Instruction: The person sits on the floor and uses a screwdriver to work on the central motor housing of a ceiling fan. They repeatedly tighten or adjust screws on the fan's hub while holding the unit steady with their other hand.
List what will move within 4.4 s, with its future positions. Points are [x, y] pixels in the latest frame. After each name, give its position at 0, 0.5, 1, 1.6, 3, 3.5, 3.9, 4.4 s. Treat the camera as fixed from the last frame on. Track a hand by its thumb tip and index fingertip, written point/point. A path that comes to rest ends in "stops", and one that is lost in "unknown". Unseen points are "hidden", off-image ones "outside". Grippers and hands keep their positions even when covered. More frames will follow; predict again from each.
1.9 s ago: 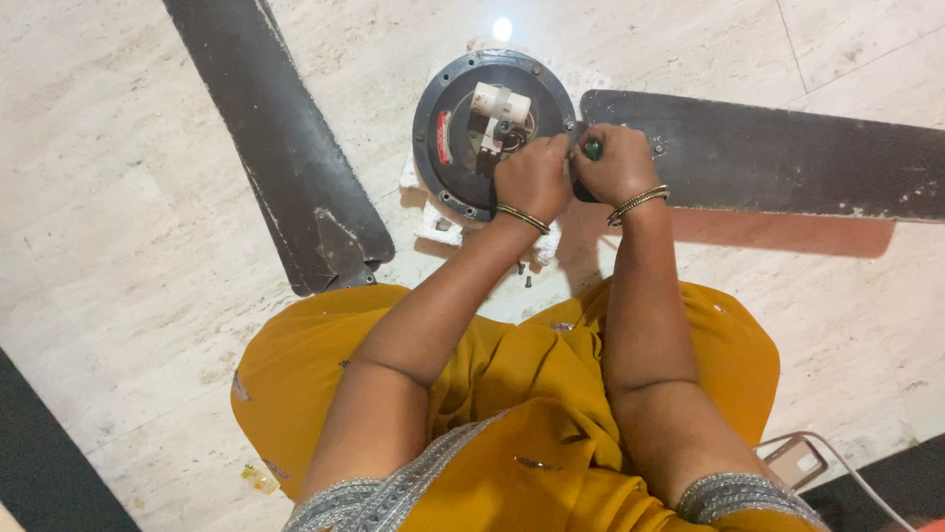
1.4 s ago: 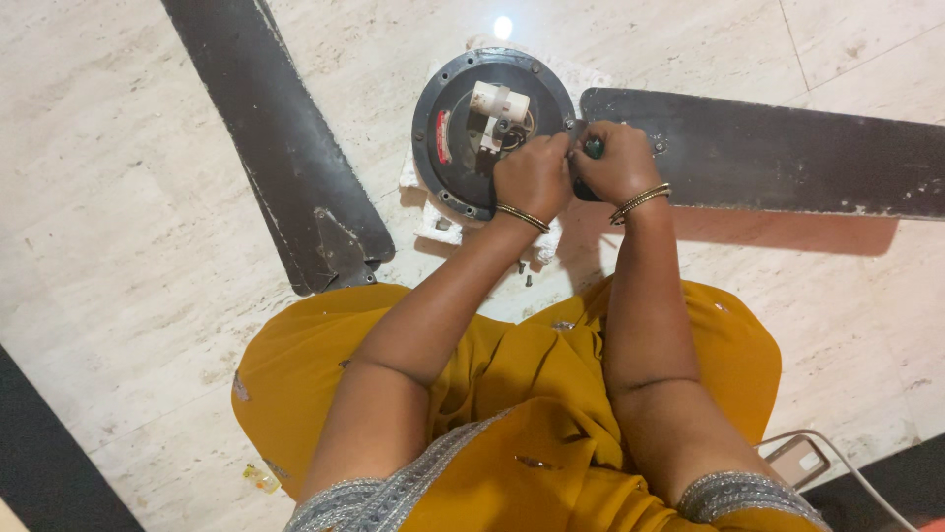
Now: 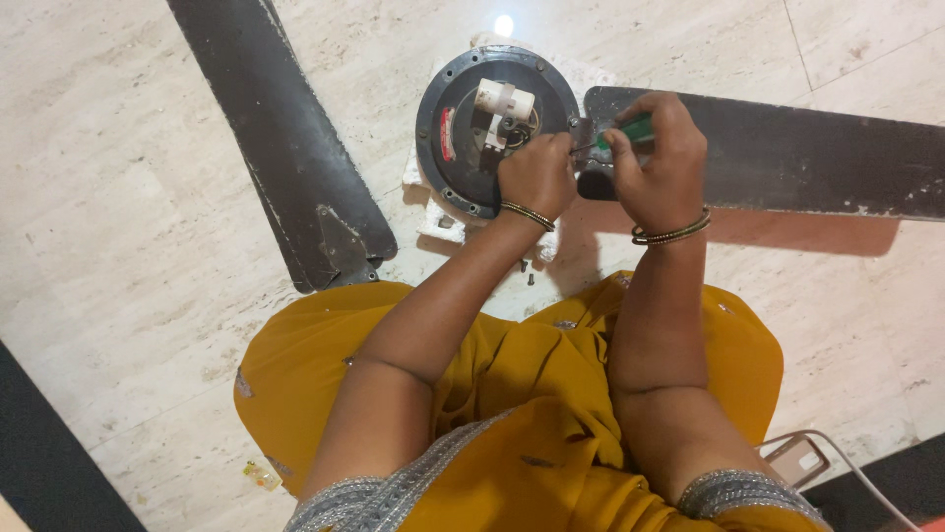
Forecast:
green-handled screwdriver: [614, 136] [608, 132] [614, 130] [619, 130] [614, 117] [624, 111] [624, 117] [606, 121]
left hand: [566, 156]/[568, 150] [568, 150]/[568, 150] [565, 153]/[572, 143] [565, 153]/[570, 144] [572, 140]/[573, 138] [574, 126]/[581, 122] [579, 127]/[580, 122] [577, 120]/[590, 116]
right hand: [610, 130]/[630, 119] [593, 127]/[619, 106] [603, 117]/[639, 105] [593, 118]/[630, 109] [598, 117]/[621, 85] [614, 107]/[628, 82] [598, 113]/[628, 92] [605, 124]/[612, 92]

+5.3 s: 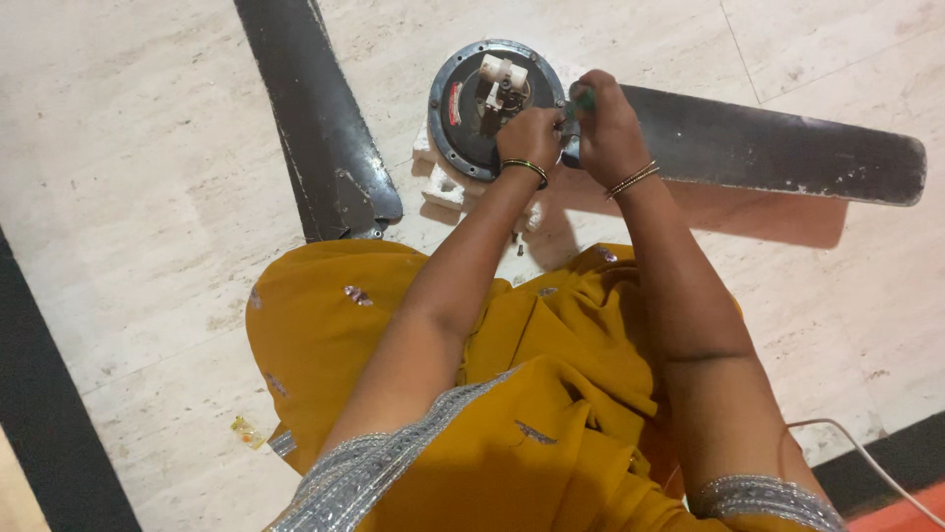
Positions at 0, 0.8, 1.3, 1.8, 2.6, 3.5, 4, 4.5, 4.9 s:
green-handled screwdriver: [580, 103] [578, 89] [586, 84] [592, 71] [605, 46] [611, 53] [651, 34] [630, 41] [621, 34]
white foam packing block: [467, 194] [467, 194] [500, 173] [502, 164] [491, 179] stops
left hand: [553, 127]/[560, 122] [457, 216]/[453, 190] [493, 201]/[484, 156] [496, 194]/[488, 149] [499, 187]/[491, 147] [516, 190]/[513, 148] [529, 223]/[521, 194] [548, 221]/[542, 216] [519, 289]/[517, 281]
right hand: [583, 108]/[586, 79] [574, 82]/[583, 69] [589, 79]/[595, 63] [615, 64]/[603, 34] [609, 28]/outside [619, 55]/[619, 38] [669, 21]/[682, 15] [645, 22]/[657, 11] [635, 13]/[643, 12]

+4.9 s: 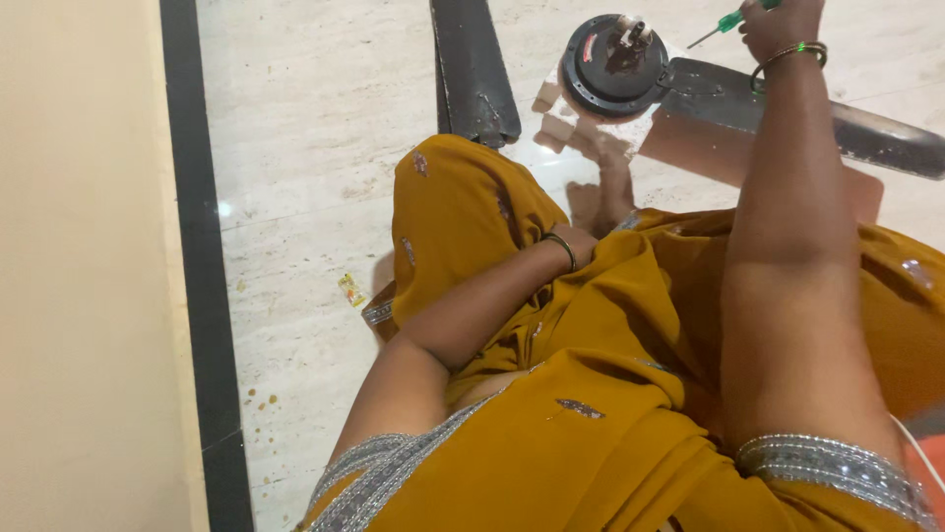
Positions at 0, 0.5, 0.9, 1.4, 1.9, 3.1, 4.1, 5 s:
green-handled screwdriver: [728, 22] [808, 42] [862, 47] hidden hidden [752, 133] [751, 177] hidden
ceiling fan motor with one attached blade: [614, 65] [614, 65] [614, 65] [614, 65] [614, 65] outside [742, 37] [724, 51]
white foam packing block: [586, 129] [586, 129] [586, 129] [586, 129] [586, 129] [731, 26] [743, 100] [740, 105]
left hand: [599, 258]/[596, 254] [575, 275]/[567, 264] [612, 286]/[603, 274] [714, 276]/[694, 276] [676, 215]/[666, 217] [642, 89]/[619, 66] [643, 144]/[611, 122] [661, 146]/[607, 119]
right hand: [745, 3]/[751, 3] [849, 23]/[854, 3] [921, 4]/outside [732, 99]/[726, 91] [676, 157]/[673, 131] [720, 83]/[737, 101] [719, 133]/[731, 146] [670, 168]/[666, 154]

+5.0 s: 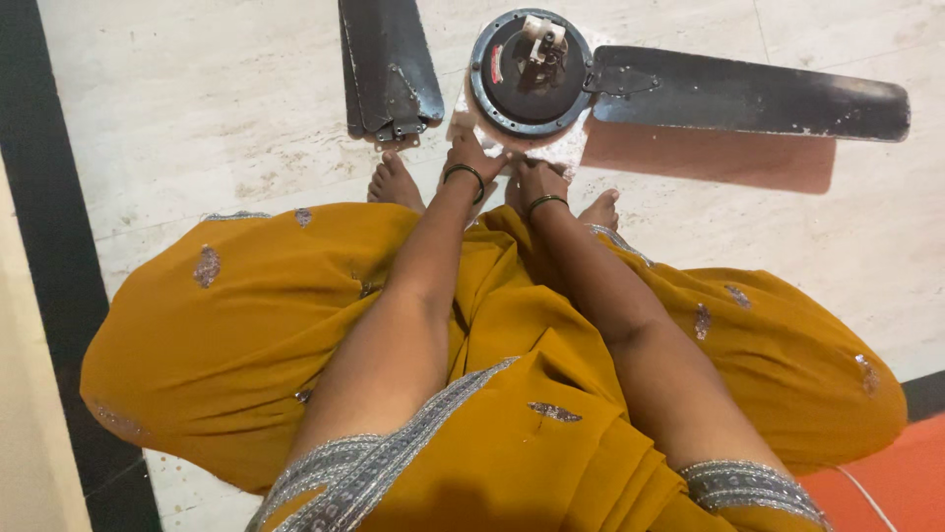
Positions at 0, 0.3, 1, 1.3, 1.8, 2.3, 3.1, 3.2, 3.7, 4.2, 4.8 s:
green-handled screwdriver: hidden hidden hidden hidden hidden hidden [600, 201] [594, 200] [577, 211] hidden hidden
ceiling fan motor with one attached blade: [532, 72] [532, 72] [532, 72] [532, 72] [532, 72] [532, 72] [526, 91] [525, 91] [515, 100] [518, 106] [513, 127]
white foam packing block: [523, 146] [519, 148] [522, 155] [522, 155] [518, 157] [515, 160] [520, 163] [517, 163] [507, 170] [508, 175] [503, 189]
left hand: [510, 156]/[460, 124] [511, 152]/[461, 129] [507, 160]/[462, 133] [508, 160]/[466, 133] [504, 161]/[466, 135] [504, 163]/[459, 134] [492, 143]/[464, 135] [487, 147]/[466, 144] [475, 155]/[456, 141] [470, 160]/[458, 158] [506, 257]/[486, 270]
right hand: [518, 179]/[517, 164] [515, 182]/[520, 172] [524, 177]/[527, 176] [528, 188]/[516, 179] [524, 225]/[533, 219] [511, 211]/[520, 206] [560, 173]/[573, 189] [559, 156]/[577, 172] [542, 169]/[564, 182] [544, 188]/[564, 175] [501, 224]/[504, 213]

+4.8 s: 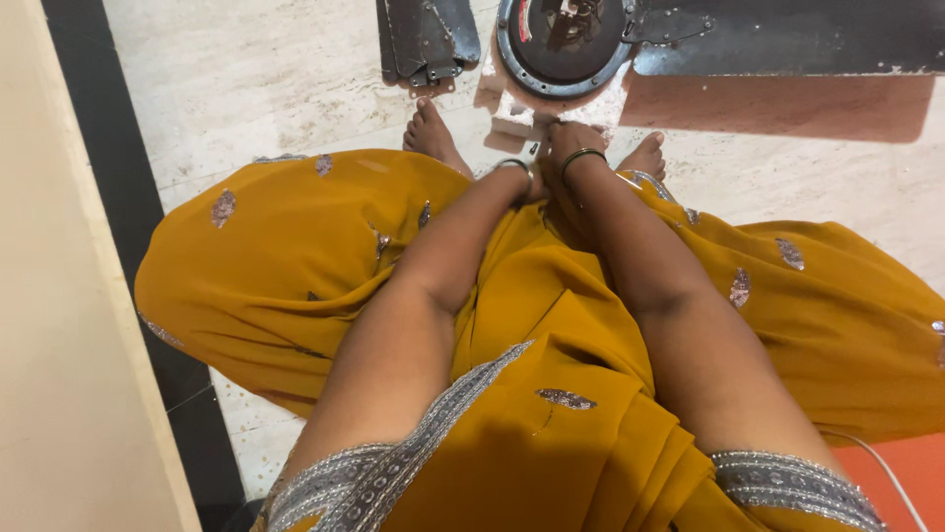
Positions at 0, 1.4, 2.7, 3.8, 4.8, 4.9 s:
green-handled screwdriver: hidden hidden [673, 83] [638, 73] [651, 69] [648, 68]
ceiling fan motor with one attached blade: [565, 33] [569, 27] [563, 9] outside stops
white foam packing block: [554, 111] [556, 101] [569, 90] stops
left hand: [554, 189]/[533, 204] [517, 114]/[519, 103] [526, 88]/[524, 56] [536, 99]/[541, 42] [539, 90]/[547, 39] [539, 90]/[548, 38]
right hand: [550, 153]/[555, 139] [580, 133]/[570, 123] [684, 40]/[682, 17] outside outside outside

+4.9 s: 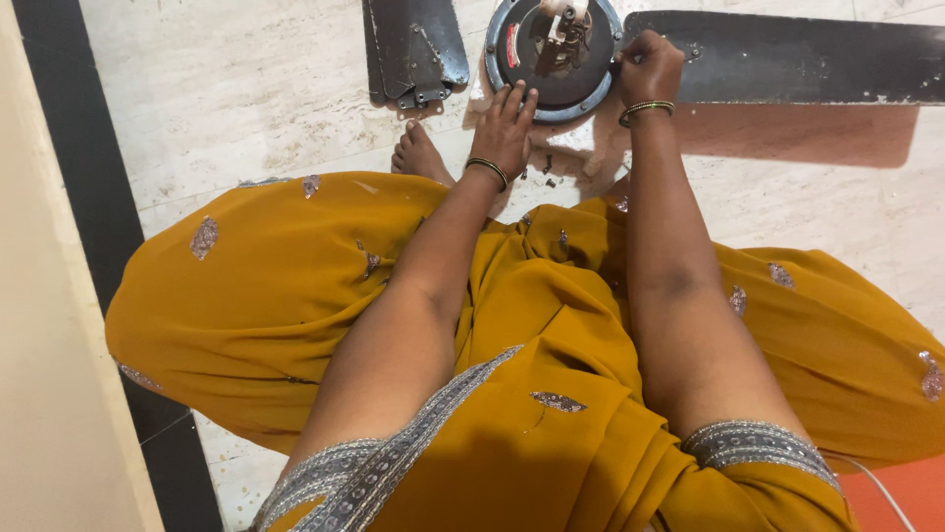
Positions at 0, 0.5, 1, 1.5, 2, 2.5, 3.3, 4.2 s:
green-handled screwdriver: [625, 121] [623, 124] [623, 127] [623, 121] [618, 124] [631, 121] [635, 110] [662, 55]
ceiling fan motor with one attached blade: [554, 55] [554, 51] [554, 52] [561, 48] [553, 47] [549, 43] [556, 39] [566, 21]
left hand: [525, 137]/[533, 92] [522, 137]/[533, 90] [517, 148]/[533, 92] [516, 151]/[531, 99] [525, 150]/[535, 100] [554, 113]/[560, 97] [518, 56]/[477, 13] [529, 40]/[490, 7]
right hand: [622, 53]/[630, 53] [621, 55]/[621, 55] [620, 61]/[623, 58] [632, 51]/[632, 52] [621, 54]/[623, 54] [621, 50]/[621, 47] [627, 42]/[621, 31] outside

